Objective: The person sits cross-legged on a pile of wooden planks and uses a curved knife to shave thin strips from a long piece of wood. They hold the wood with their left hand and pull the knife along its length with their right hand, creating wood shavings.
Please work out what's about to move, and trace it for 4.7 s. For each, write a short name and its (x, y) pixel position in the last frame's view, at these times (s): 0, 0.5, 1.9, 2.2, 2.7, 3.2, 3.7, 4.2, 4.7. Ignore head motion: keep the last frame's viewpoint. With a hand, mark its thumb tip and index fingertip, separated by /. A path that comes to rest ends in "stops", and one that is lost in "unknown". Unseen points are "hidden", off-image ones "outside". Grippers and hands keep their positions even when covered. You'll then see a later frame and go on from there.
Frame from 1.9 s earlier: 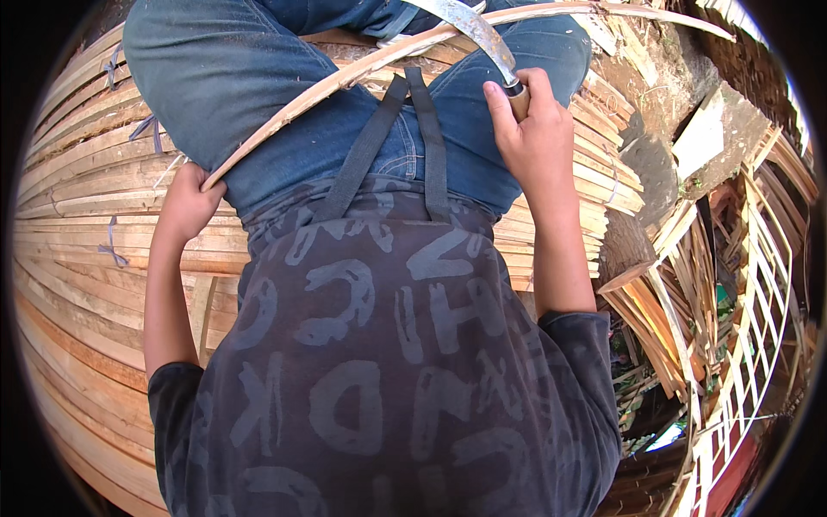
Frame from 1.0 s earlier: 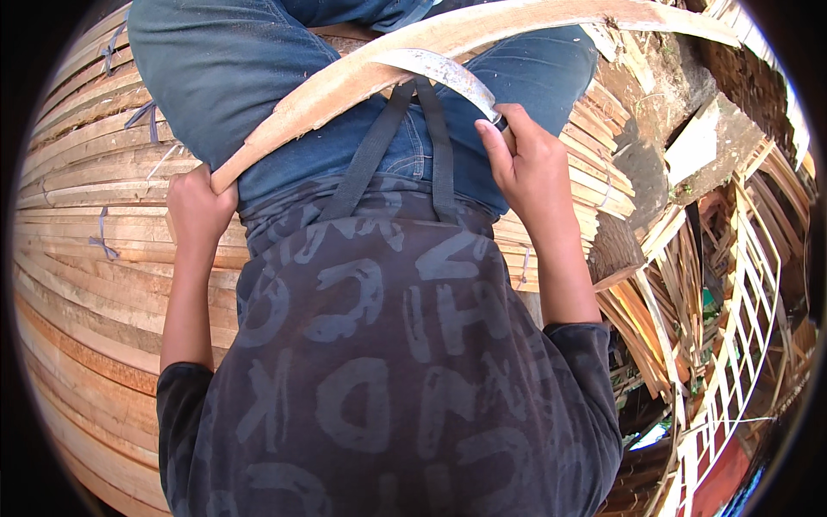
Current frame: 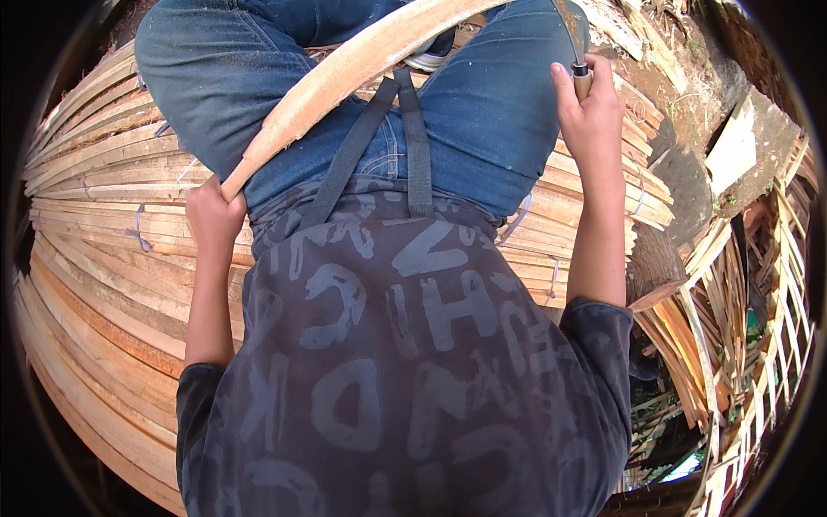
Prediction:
long wooden slat: (416, 23) (383, 21) (316, 46) (306, 34) (275, 58) (293, 32) (285, 24) (301, 7) (288, 15)
curved knife with wooden handle: (571, 28) outside outside (338, 34) (336, 4) outside hidden outside outside
left hand: (230, 192)/(223, 196) (249, 233)/(243, 233) (247, 189)/(219, 211) (252, 178)/(229, 207) (241, 160)/(237, 190) (244, 150)/(231, 182) (246, 146)/(236, 174) (237, 151)/(227, 181) (231, 145)/(223, 175)
right hand: (555, 62)/(577, 62) (423, 8)/outside outside/(360, 17) (363, 59)/(398, 52) (362, 31)/(422, 28) outside unknown

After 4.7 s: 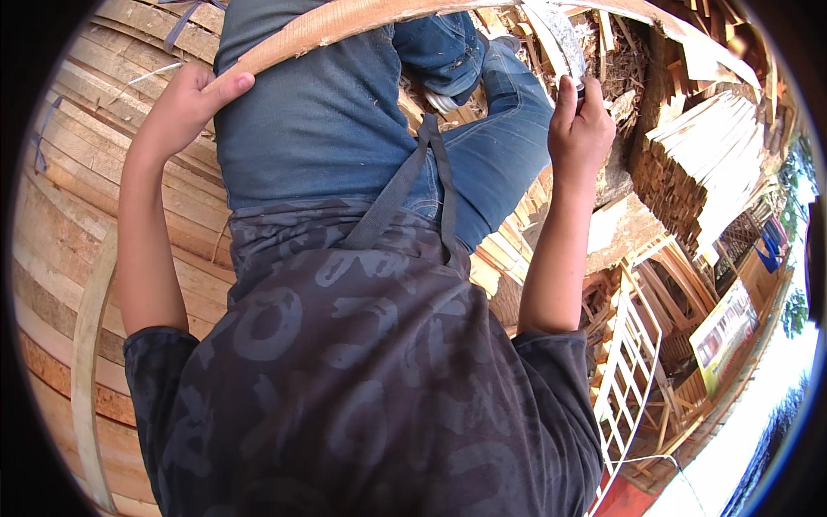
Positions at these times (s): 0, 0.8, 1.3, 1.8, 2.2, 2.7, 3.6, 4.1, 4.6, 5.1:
long wooden slat: (426, 5) outside (495, 0) (484, 10) (473, 1) (465, 14) (459, 20) (459, 22) (465, 30) (475, 14)
curved knife with wooden handle: (565, 41) (524, 52) (521, 29) (632, 58) (537, 61) (515, 64) (587, 36) (563, 15) (600, 61) (587, 33)
left hand: (249, 77)/(200, 108) (259, 88)/(202, 119) (256, 90)/(197, 114) (254, 97)/(195, 118) (237, 117)/(201, 141) (236, 123)/(206, 141) (248, 118)/(218, 127) (248, 118)/(218, 127) (250, 114)/(219, 125) (252, 105)/(219, 118)
right hand: (560, 77)/(572, 84) (517, 92)/(522, 107) (522, 67)/(542, 99) (609, 81)/(588, 99) (532, 89)/(534, 108) (509, 93)/(511, 120) (591, 54)/(585, 79) (562, 37)/(558, 66) (600, 80)/(593, 104) (586, 45)/(589, 77)

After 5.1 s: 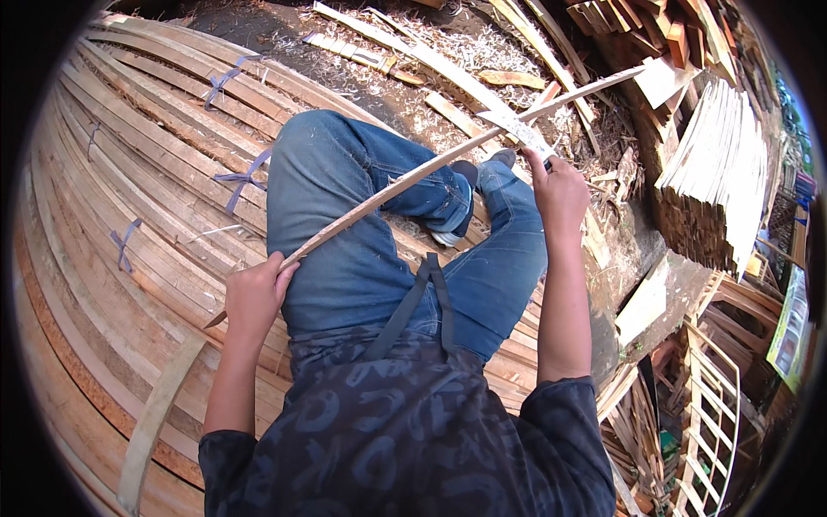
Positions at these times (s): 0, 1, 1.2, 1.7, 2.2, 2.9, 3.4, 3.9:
long wooden slat: (433, 165) (456, 170) (459, 184) (486, 188) (478, 51) (520, 145) (491, 174) (484, 194)
curved knife with wooden handle: (526, 136) (534, 209) (567, 212) (576, 224) (524, 132) (537, 206) (538, 212) (625, 215)
left hand: (295, 265)/(274, 273) (298, 258)/(281, 264) (304, 258)/(288, 263) (304, 263)/(286, 257) (287, 254)/(273, 262) (287, 263)/(259, 262) (280, 258)/(260, 261) (271, 262)/(261, 256)
right hand: (525, 150)/(545, 173) (532, 224)/(527, 252) (557, 233)/(539, 260) (585, 253)/(590, 271) (534, 159)/(559, 179) (545, 232)/(544, 250) (539, 233)/(553, 257) (618, 232)/(615, 258)

